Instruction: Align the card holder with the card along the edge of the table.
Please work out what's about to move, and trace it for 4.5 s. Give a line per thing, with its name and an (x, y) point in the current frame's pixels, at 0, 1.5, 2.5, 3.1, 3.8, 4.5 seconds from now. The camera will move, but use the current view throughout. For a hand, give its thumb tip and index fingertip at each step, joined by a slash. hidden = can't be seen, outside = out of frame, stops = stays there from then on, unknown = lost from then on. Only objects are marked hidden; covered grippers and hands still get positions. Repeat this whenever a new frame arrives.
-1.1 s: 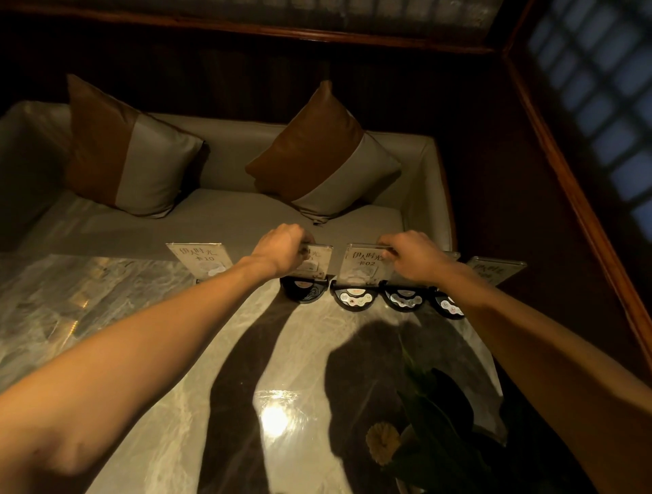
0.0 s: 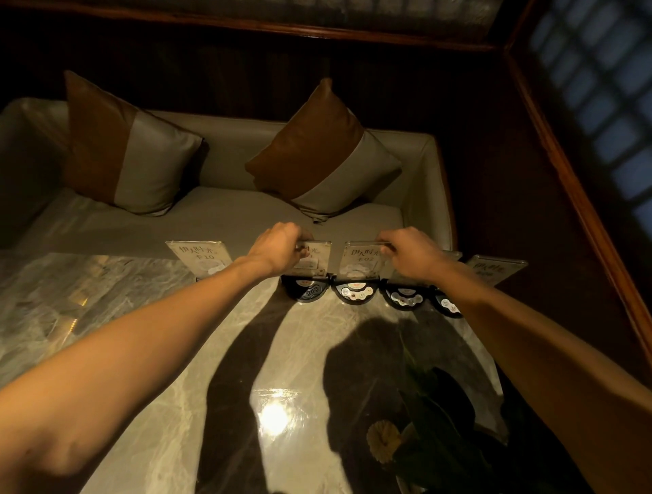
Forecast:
clear card holder with round black base: (204, 261) (204, 261) (204, 261) (204, 261) (225, 263) (236, 266)
clear card holder with round black base: (310, 268) (310, 270) (287, 276) stops
left hand: (304, 252)/(312, 243) (307, 250)/(313, 244) (284, 235)/(285, 221) (177, 262)/(176, 234) (201, 242)/(202, 239) (217, 242)/(219, 239)
right hand: (383, 247)/(378, 248) (384, 251)/(378, 250) (357, 244)/(356, 225) (217, 262)/(215, 217) (239, 236)/(237, 236) (255, 239)/(256, 240)

